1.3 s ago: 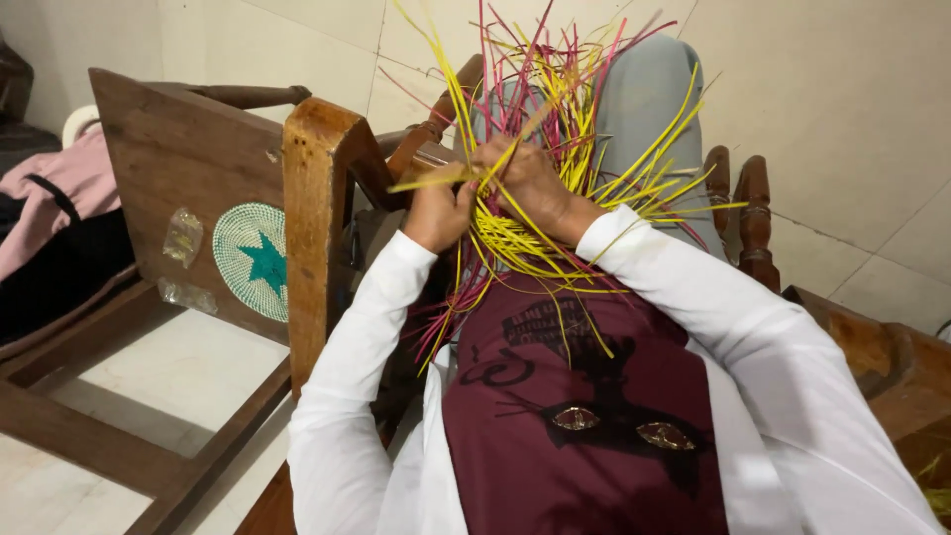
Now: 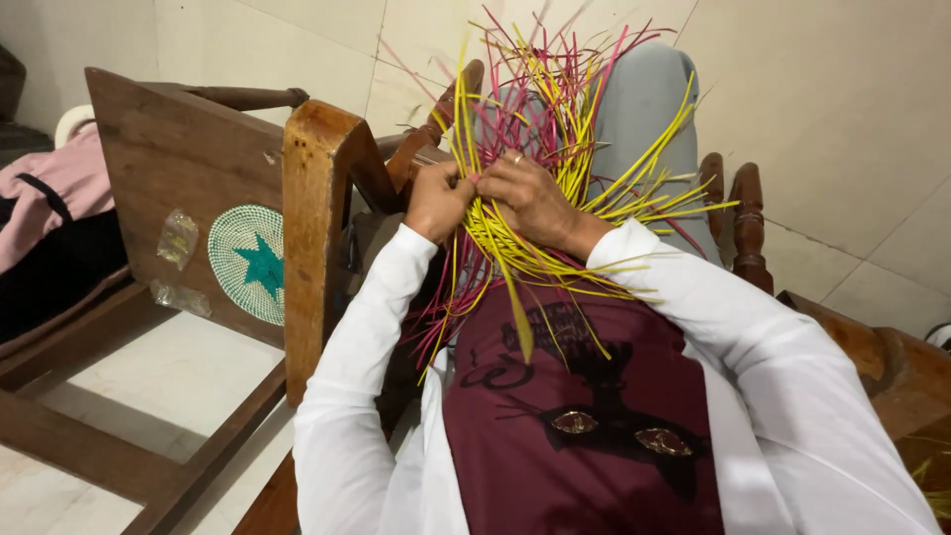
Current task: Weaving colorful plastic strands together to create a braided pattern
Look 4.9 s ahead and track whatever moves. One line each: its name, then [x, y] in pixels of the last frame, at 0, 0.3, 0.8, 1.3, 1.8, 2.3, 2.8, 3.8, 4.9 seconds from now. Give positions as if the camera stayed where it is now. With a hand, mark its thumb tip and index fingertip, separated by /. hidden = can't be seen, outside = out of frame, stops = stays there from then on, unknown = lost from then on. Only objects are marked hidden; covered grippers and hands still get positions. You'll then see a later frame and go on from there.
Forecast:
left hand: [474, 177]/[482, 179] [479, 182]/[488, 174] [478, 179]/[481, 170] [485, 172]/[488, 177] [498, 173]/[491, 164] [495, 172]/[493, 163] [513, 176]/[502, 166] [488, 172]/[493, 166] [492, 170]/[496, 162]
right hand: [485, 189]/[474, 193] [478, 142]/[477, 141] [485, 182]/[480, 168] [484, 236]/[483, 226] [504, 180]/[501, 167] [498, 181]/[498, 176] [441, 304]/[436, 300] [478, 133]/[475, 133] [506, 156]/[503, 161]

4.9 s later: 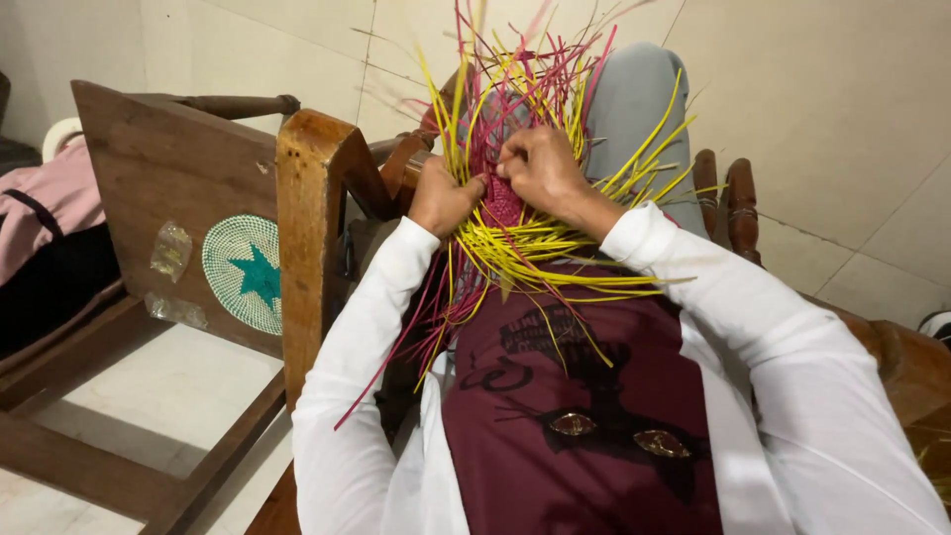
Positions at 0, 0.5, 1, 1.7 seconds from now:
right hand: [500, 160]/[498, 165] [496, 200]/[499, 201] [496, 230]/[492, 227] [497, 177]/[495, 164]

